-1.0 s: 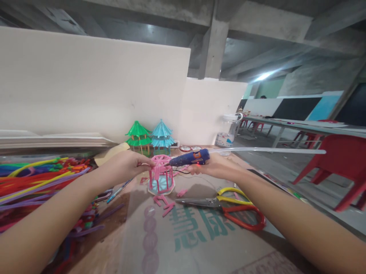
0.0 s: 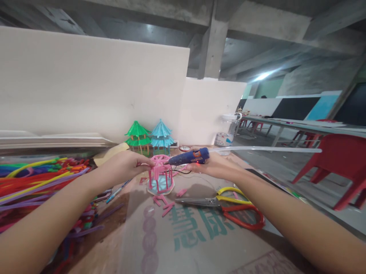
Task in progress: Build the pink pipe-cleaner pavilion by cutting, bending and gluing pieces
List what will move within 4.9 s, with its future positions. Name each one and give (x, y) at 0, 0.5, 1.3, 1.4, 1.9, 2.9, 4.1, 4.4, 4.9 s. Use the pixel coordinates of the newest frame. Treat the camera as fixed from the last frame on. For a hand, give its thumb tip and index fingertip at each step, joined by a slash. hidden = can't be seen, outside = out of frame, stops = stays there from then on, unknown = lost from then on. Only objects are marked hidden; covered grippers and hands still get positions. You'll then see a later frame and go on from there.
blue hot glue gun: (190, 158) (189, 158) (191, 159) (191, 159) (191, 160) (192, 158) (184, 147) (186, 146) (185, 150)
right hand: (184, 168)/(181, 159) (183, 168)/(182, 161) (186, 170)/(183, 161) (186, 170)/(183, 162) (186, 172)/(181, 163) (187, 170)/(182, 158) (181, 153)/(182, 150) (187, 154)/(188, 152) (196, 164)/(199, 161)

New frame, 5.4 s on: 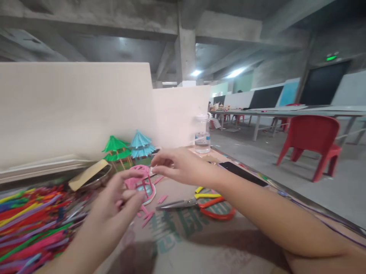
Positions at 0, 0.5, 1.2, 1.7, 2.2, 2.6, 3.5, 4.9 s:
short pink pipe-cleaner piece: hidden hidden (141, 183) (149, 182) (149, 184) (148, 186) (147, 186) hidden
left hand: (143, 202)/(145, 187) (151, 209)/(152, 203) (137, 180)/(137, 197) (131, 193)/(132, 161) (140, 194)/(133, 165) (141, 194)/(137, 164) (142, 196)/(138, 164) (130, 197)/(139, 170)
right hand: (150, 170)/(150, 170) (140, 205)/(139, 211) (144, 186)/(149, 192) (150, 181)/(156, 187) (150, 185)/(154, 190) (150, 188)/(153, 192) (144, 185)/(149, 198) (151, 182)/(155, 179)

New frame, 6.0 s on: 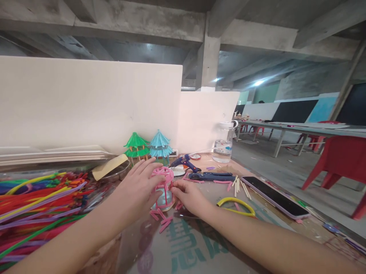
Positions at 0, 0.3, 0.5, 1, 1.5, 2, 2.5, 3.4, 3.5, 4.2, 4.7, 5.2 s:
left hand: (157, 186)/(165, 181) (159, 184)/(168, 178) (159, 185)/(167, 182) (162, 183)/(168, 175) (161, 182)/(160, 183) (158, 174)/(158, 180) (150, 161)/(134, 185) (157, 203)/(162, 209) (157, 206)/(163, 211) (160, 203)/(159, 212) (161, 193)/(158, 195) (159, 194)/(158, 198)
right hand: (170, 189)/(170, 194) (170, 190)/(170, 194) (169, 189)/(170, 194) (170, 190)/(171, 196) (166, 197)/(164, 202) (167, 197)/(163, 202) (169, 192)/(169, 197) (175, 187)/(171, 187) (177, 187)/(172, 187) (201, 167)/(201, 167) (199, 170)/(198, 172) (179, 198)/(174, 202)

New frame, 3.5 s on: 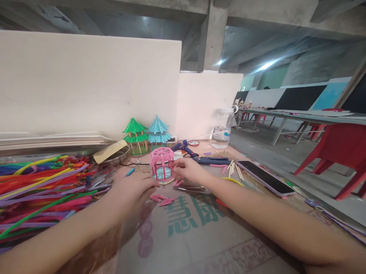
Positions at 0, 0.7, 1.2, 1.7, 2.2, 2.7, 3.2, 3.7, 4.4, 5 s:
blue hot glue gun: (182, 145) (182, 145) (182, 145) (182, 145) (182, 145) (182, 145) (182, 145) (182, 148) (185, 149) (184, 153)
left hand: (154, 186)/(160, 190) (157, 183)/(157, 191) (158, 175)/(156, 177) (156, 176)/(156, 180) (150, 174)/(151, 178) (150, 174)/(150, 179) (151, 175)/(154, 176) (150, 175)/(155, 175) (149, 173)/(153, 177) (149, 174)/(153, 178)
right hand: (173, 170)/(169, 170) (197, 152)/(197, 152) (194, 155)/(194, 157) (175, 179)/(171, 182) (165, 191)/(163, 190) (172, 188)/(179, 193) (190, 153)/(189, 151) (184, 155)/(185, 154) (183, 159)/(185, 163) (180, 161)/(177, 160)

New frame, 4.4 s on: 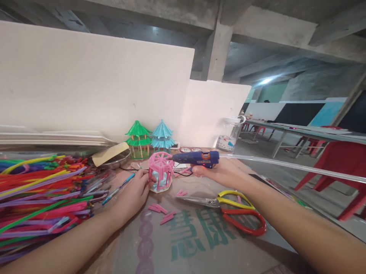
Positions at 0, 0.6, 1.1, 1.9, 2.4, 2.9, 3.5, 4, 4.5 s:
blue hot glue gun: (197, 158) (195, 162) (194, 163) (195, 163) (195, 164) (194, 165) (193, 165) (192, 164) (194, 161)
right hand: (192, 168)/(193, 173) (188, 170)/(184, 169) (187, 172)/(186, 168) (186, 172)/(185, 170) (186, 173)/(184, 168) (187, 173)/(186, 171) (187, 173)/(185, 171) (185, 171)/(185, 169) (187, 167)/(187, 171)

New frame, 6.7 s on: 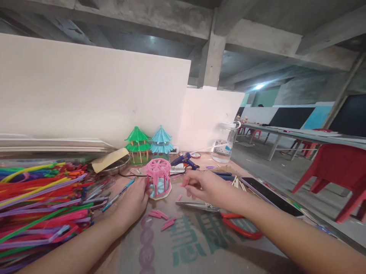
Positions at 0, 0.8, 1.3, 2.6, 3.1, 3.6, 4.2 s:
short pink pipe-cleaner piece: (186, 180) (174, 178) (172, 179) (172, 179) (172, 180) (173, 180) hidden
right hand: (188, 188)/(182, 188) (176, 181)/(180, 189) (175, 182)/(179, 190) (173, 183)/(173, 193) (170, 185)/(173, 193) (171, 185)/(176, 192) (178, 175)/(172, 190)

